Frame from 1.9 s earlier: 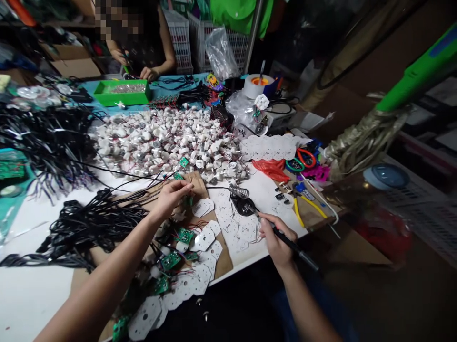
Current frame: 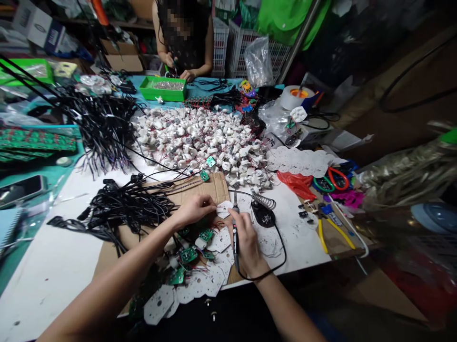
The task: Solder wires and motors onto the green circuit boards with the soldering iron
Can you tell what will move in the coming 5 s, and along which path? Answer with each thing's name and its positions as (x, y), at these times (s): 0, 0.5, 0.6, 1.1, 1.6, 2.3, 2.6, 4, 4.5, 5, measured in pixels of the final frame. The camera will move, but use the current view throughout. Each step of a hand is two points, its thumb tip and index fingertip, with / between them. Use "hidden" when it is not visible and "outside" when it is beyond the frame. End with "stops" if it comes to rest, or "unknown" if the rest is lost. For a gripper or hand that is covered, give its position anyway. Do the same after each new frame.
left hand: (216, 206)/(213, 209) (212, 201)/(211, 204) (212, 200)/(210, 203) (211, 200)/(207, 203) (211, 201)/(207, 204) (211, 201)/(207, 205) (212, 200)/(207, 204) (210, 201)/(208, 203) (211, 201)/(208, 205) (214, 195)/(206, 201)
right hand: (230, 222)/(227, 208) (227, 216)/(224, 205) (228, 220)/(224, 212) (230, 223)/(225, 219) (229, 222)/(223, 217) (225, 223)/(219, 219) (227, 226)/(220, 220) (226, 223)/(219, 218) (231, 223)/(224, 217) (234, 225)/(228, 219)

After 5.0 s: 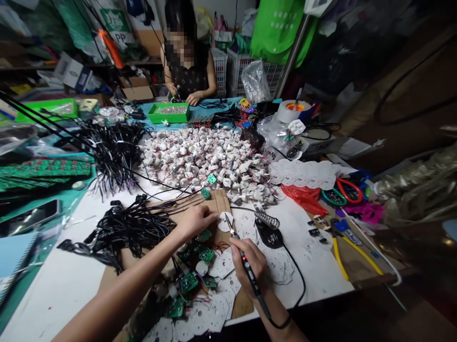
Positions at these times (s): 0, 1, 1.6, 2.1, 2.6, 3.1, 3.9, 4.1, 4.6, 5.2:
black soldering iron: (246, 265) (246, 262) (246, 262) (246, 261) (251, 259) (250, 259) (236, 246) (229, 239) (231, 237) (242, 264)
left hand: (216, 213)/(209, 220) (213, 170)/(212, 166) (203, 185)/(197, 186) (205, 211)/(201, 212) (217, 215)/(217, 217) stops
right hand: (237, 247)/(229, 241) (237, 246)/(230, 240) (236, 245)/(229, 240) (237, 245)/(230, 240) (241, 242)/(234, 236) (239, 242)/(232, 237) (227, 223)/(224, 213) (221, 218)/(219, 208) (223, 217)/(221, 207) (232, 246)/(228, 239)

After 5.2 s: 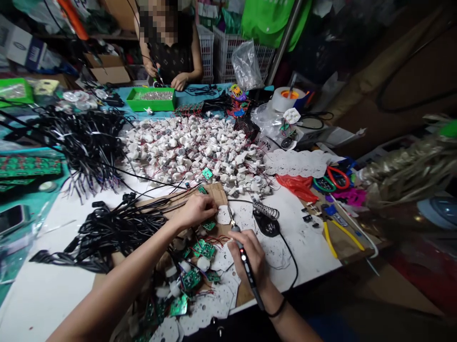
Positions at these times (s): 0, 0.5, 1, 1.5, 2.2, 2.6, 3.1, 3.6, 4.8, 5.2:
black soldering iron: (244, 257) (246, 258) (244, 256) (242, 257) (247, 255) (246, 255) (239, 261) (250, 255) (253, 256) (273, 271)
green circuit board with black cable: (209, 225) (210, 226) (210, 226) (210, 225) (210, 225) (211, 225) (211, 225) (211, 225) (209, 239) (209, 239)
left hand: (213, 210)/(213, 212) (213, 210)/(213, 212) (212, 210)/(213, 212) (212, 210)/(214, 212) (214, 211)/(214, 213) (213, 211)/(214, 213) (214, 211)/(214, 214) (214, 212)/(214, 215) (189, 190)/(188, 193) (199, 188)/(201, 184)
right hand: (233, 241)/(228, 234) (234, 239)/(227, 234) (232, 238)/(226, 234) (231, 239)/(225, 235) (235, 238)/(229, 234) (234, 238)/(227, 233) (229, 241)/(222, 237) (237, 237)/(231, 233) (241, 239)/(235, 235) (257, 248)/(251, 245)

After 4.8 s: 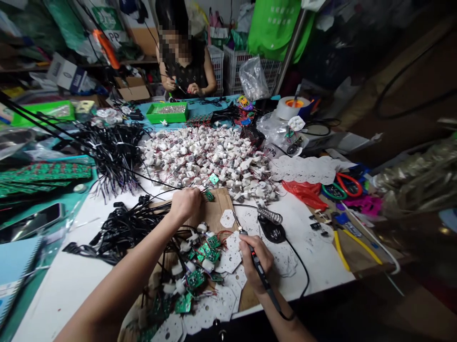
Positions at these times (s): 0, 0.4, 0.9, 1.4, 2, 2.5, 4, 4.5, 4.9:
black soldering iron: (256, 259) (274, 274) (312, 293) (300, 284) (256, 263) (249, 259) (250, 257) (249, 257) (247, 260)
green circuit board with black cable: (209, 196) (211, 196) (206, 219) (203, 226) hidden hidden hidden hidden hidden
left hand: (197, 193)/(196, 197) (206, 191)/(208, 188) (224, 211)/(217, 210) (222, 211)/(217, 214) (223, 210)/(217, 215) (222, 211)/(217, 216) stops
right hand: (244, 242)/(238, 237) (259, 251)/(253, 247) (290, 257)/(283, 255) (282, 253)/(277, 251) (244, 242)/(238, 238) (235, 238)/(229, 234) (238, 237)/(231, 232) (235, 236)/(229, 233) (234, 238)/(228, 234)

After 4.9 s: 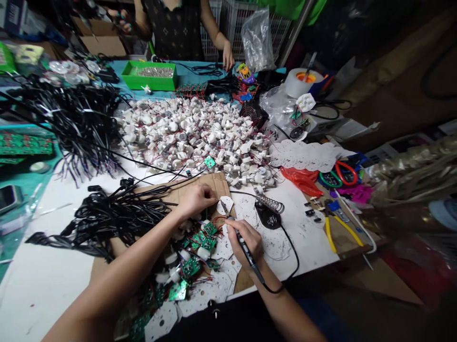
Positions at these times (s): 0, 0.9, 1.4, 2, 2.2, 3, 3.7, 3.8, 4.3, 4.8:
black soldering iron: (244, 248) (263, 252) (262, 248) (260, 247) (260, 248) (259, 248) (256, 249) (256, 248) (252, 245) (246, 244)
left hand: (214, 199)/(211, 202) (227, 177)/(229, 182) (213, 168)/(214, 171) (218, 170)/(214, 164) (222, 168)/(216, 162) (210, 165)/(200, 165) (213, 197)/(215, 198) (215, 198)/(216, 200) (206, 195)/(205, 198) (209, 198)/(208, 199)
right hand: (231, 226)/(225, 222) (251, 230)/(248, 223) (250, 228)/(246, 221) (249, 227)/(244, 222) (249, 227)/(244, 221) (248, 227)/(244, 222) (243, 228)/(238, 223) (242, 227)/(236, 223) (240, 227)/(234, 222) (236, 228)/(230, 223)

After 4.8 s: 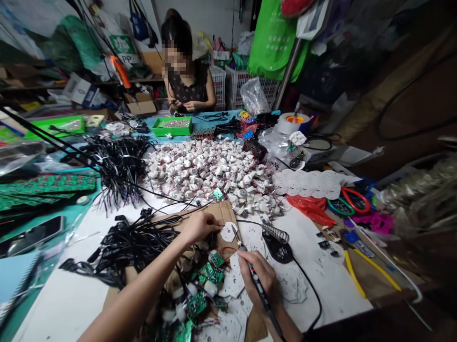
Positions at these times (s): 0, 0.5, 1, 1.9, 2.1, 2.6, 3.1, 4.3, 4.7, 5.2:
black soldering iron: (254, 277) (252, 279) (250, 278) (254, 277) (253, 276) (253, 276) (249, 275) (283, 294) (273, 287) (273, 280)
white polygonal plate: (228, 232) (228, 232) (228, 232) (228, 232) (228, 232) (228, 232) (228, 232) (230, 231) (230, 254) (228, 254)
green circuit board with black cable: (211, 239) hidden hidden hidden hidden hidden hidden (215, 242) (213, 267) hidden
left hand: (218, 226)/(216, 228) (221, 226)/(222, 229) (219, 226)/(221, 229) (220, 226)/(221, 228) (220, 226)/(218, 225) (220, 226)/(219, 227) (218, 225)/(219, 229) (224, 225)/(223, 224) (222, 243)/(222, 249) (207, 215)/(208, 215)
right hand: (243, 258)/(237, 253) (239, 258)/(232, 253) (236, 256)/(230, 252) (239, 256)/(233, 250) (239, 255)/(233, 250) (239, 255)/(234, 250) (235, 255)/(229, 250) (263, 267)/(257, 254) (259, 275)/(254, 260) (263, 264)/(253, 254)

